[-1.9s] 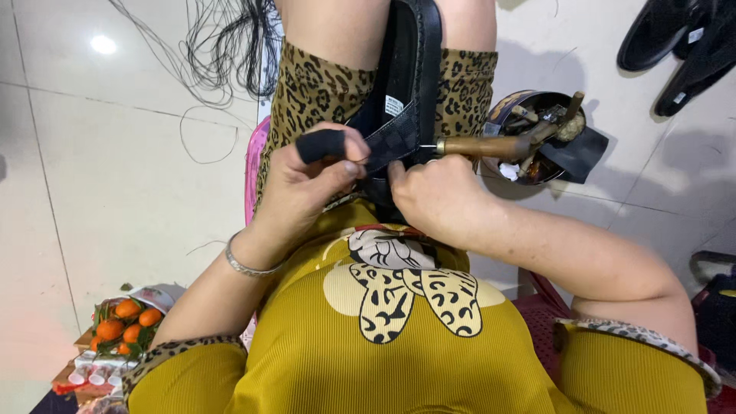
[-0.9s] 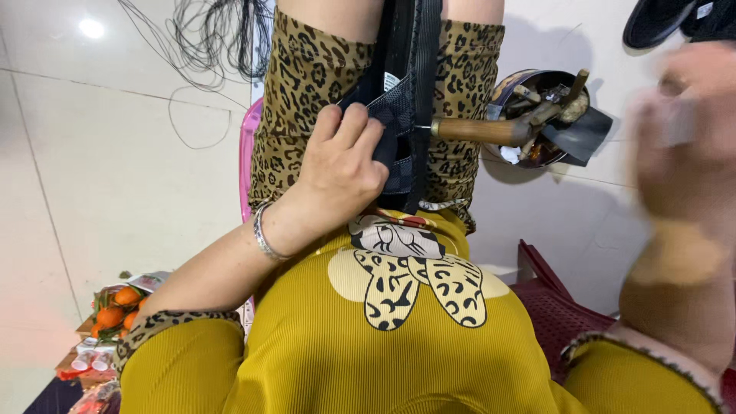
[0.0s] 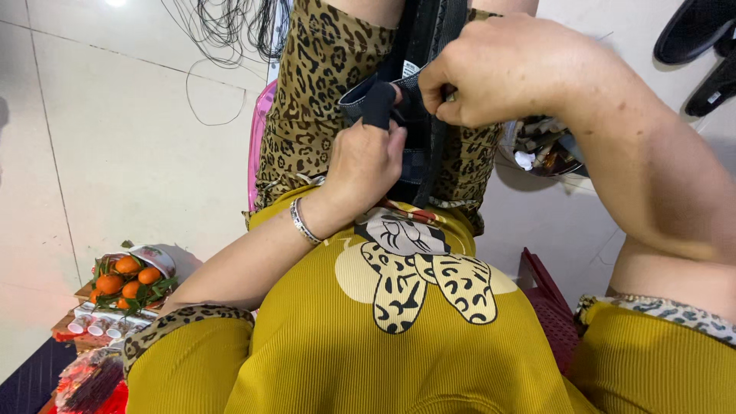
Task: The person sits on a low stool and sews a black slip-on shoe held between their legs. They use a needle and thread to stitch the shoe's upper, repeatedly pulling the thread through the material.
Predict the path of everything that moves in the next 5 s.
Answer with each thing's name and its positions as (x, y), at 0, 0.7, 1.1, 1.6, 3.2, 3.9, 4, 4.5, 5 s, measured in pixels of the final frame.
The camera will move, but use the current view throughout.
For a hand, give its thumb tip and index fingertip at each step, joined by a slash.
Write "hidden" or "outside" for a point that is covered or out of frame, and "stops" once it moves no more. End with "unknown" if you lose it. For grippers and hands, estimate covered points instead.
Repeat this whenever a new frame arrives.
black slip-on sandal with checkered straps: (416, 92) (430, 82) (436, 81) (426, 76) (427, 71) stops
wooden-handled stitching awl: (462, 95) (506, 129) (540, 134) (507, 128) hidden (477, 178) (482, 129) (604, 105) (495, 132)
black sewing thread strand: hidden hidden hidden hidden (341, 172) (331, 147) (315, 146) (251, 142) hidden
left hand: (400, 136)/(398, 101) (425, 144)/(427, 106) (426, 144)/(430, 113) (436, 131)/(420, 129) (306, 181)/(308, 185) (293, 169)/(285, 182) (273, 169)/(263, 184) (206, 134)/(196, 141) (432, 186)/(437, 90)
right hand: (451, 106)/(451, 122) (497, 154)/(461, 135) (587, 140)/(547, 130) (498, 109)/(495, 120) unknown

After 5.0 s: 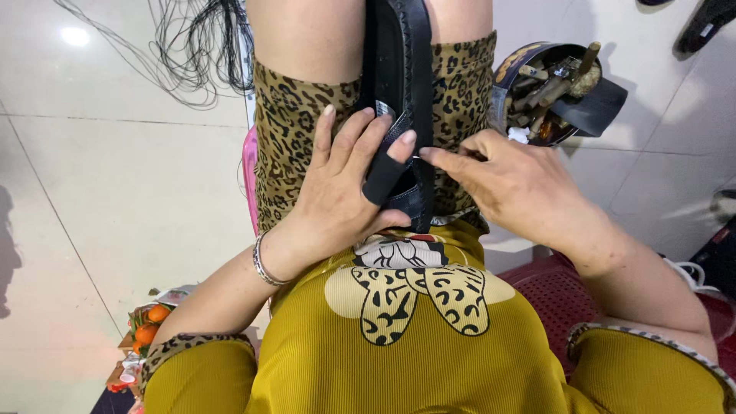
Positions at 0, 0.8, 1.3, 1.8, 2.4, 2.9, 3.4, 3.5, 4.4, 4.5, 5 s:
black slip-on sandal with checkered straps: (398, 115) (414, 111) (408, 110) (401, 106) (406, 95) (421, 102) (406, 101) (409, 102) (401, 101) stops
wooden-handled stitching awl: (474, 158) (466, 168) (471, 168) (462, 161) (463, 157) (550, 160) (481, 155) (474, 154) (703, 172) (580, 145) (494, 156)
black sewing thread strand: hidden hidden (376, 154) hidden hidden (487, 145) (422, 129) (409, 126) (302, 100) (303, 93) (291, 55)
left hand: (421, 230)/(407, 139) (402, 174)/(382, 180) (211, 76)/(222, 80) (339, 125)/(334, 108) (401, 150)/(403, 150) (395, 81)/(387, 46) (414, 145)/(395, 136) (406, 143)/(402, 119) (158, 71)/(184, 106) (121, 21)/(173, 70) outside
right hand: (459, 179)/(428, 156) (445, 173)/(445, 147) (447, 171)/(449, 150) (440, 159)/(443, 140) (446, 162)/(444, 142) (504, 163)/(523, 173) (464, 158)/(446, 143) (455, 159)/(441, 143) (683, 129)/(696, 115) (549, 134)/(560, 105) (508, 142)/(489, 187)

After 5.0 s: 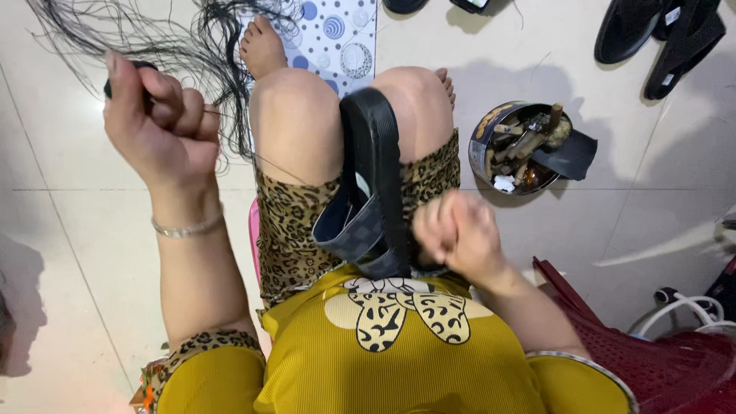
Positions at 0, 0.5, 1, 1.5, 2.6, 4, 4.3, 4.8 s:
black slip-on sandal with checkered straps: (370, 184) (370, 184) (377, 186) (379, 184) (386, 182) (378, 180) (396, 183) (396, 183)
wooden-handled stitching awl: (449, 232) (521, 197) (448, 219) (446, 209) (434, 231) (477, 225) (478, 223) (471, 225)
left hand: (126, 72)/(171, 111) (216, 177)/(241, 179) (358, 265)/(337, 286) (385, 337)/(398, 309) (373, 237)/(370, 238) (415, 160)/(356, 106) (434, 150)/(388, 128) (430, 156)/(372, 143)
right hand: (457, 223)/(449, 257) (508, 198)/(520, 156) (438, 233)/(414, 224) (455, 224)/(418, 217) (419, 237)/(406, 207) (481, 211)/(475, 209) (453, 220)/(454, 223) (456, 222)/(439, 208)

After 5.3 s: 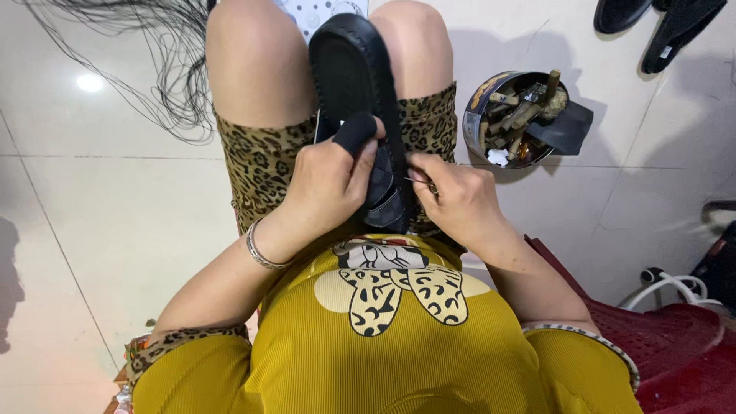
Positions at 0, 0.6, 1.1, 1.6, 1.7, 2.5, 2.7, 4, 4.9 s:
wooden-handled stitching awl: (437, 186) (556, 114) (587, 170) (450, 185) (457, 179) (453, 178) (431, 173) (425, 179) (434, 183)
black sewing thread strand: hidden (332, 160) (322, 156) (271, 117) (270, 125) (328, 117) (328, 117) hidden hidden
left hand: (369, 147)/(379, 136) (314, 168)/(288, 164) (265, 132)/(292, 138) unknown
right hand: (419, 177)/(412, 165) (552, 91)/(556, 90) (565, 146)/(558, 157) (448, 165)/(441, 205) (451, 147)/(445, 173) (451, 201)/(411, 171) (424, 194)/(404, 170) (408, 187)/(404, 170) (441, 195)/(412, 178)

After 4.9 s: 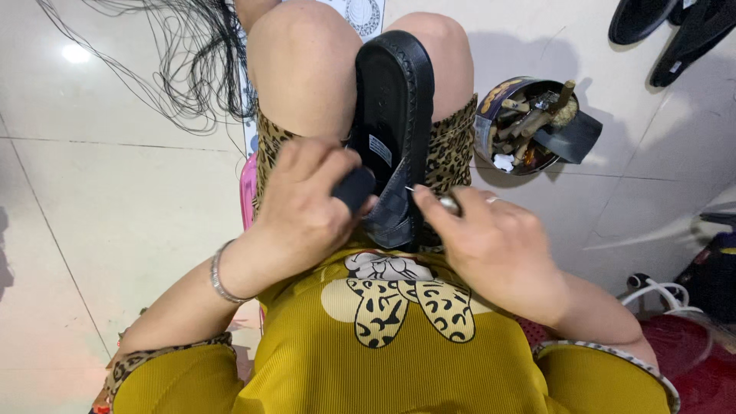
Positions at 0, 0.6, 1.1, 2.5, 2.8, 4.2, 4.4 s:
wooden-handled stitching awl: (450, 204) (433, 196) (432, 191) (615, 163) hidden (478, 187) (465, 194)
black sewing thread strand: hidden (378, 208) (368, 201) (365, 175) (373, 181) (281, 104) hidden
left hand: (381, 197)/(355, 176) (367, 232)/(366, 231) (364, 207)/(369, 199) (210, 91)/(210, 85) (297, 149)/(286, 127) (383, 239)/(350, 233) (391, 264)/(354, 266)
right hand: (455, 216)/(428, 197) (416, 205)/(418, 190) (413, 203)/(417, 181) (621, 136)/(616, 141) unknown

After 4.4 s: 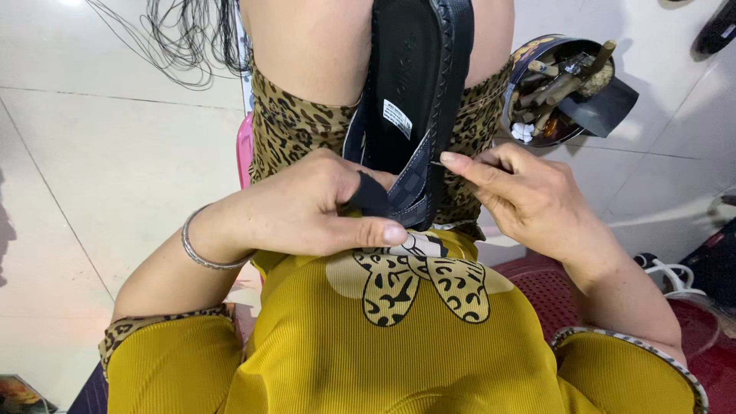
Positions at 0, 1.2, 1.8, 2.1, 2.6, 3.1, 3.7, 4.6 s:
black slip-on sandal with checkered straps: (412, 113) (396, 101) (412, 109) (414, 110) (413, 105) (418, 106) (418, 115) (417, 112)
wooden-handled stitching awl: (486, 169) (464, 161) (695, 150) (525, 175) (489, 168) (470, 161) (679, 167) (496, 172)
black sewing thread strand: hidden hidden (382, 158) (389, 158) (391, 164) (393, 169) (404, 161) hidden
left hand: (403, 247)/(361, 245) (373, 228)/(388, 217) (369, 147)/(381, 103) (362, 153)/(360, 121) (412, 268)/(393, 252) (336, 181)/(327, 187) (374, 153)/(389, 106) (435, 132)/outside
right hand: (474, 182)/(453, 163) (456, 176)/(462, 146) (643, 149)/(631, 136) (495, 181)/(481, 165) (485, 175)/(453, 165) (452, 173)/(462, 147) (622, 171)/(613, 126) (487, 182)/(455, 166)

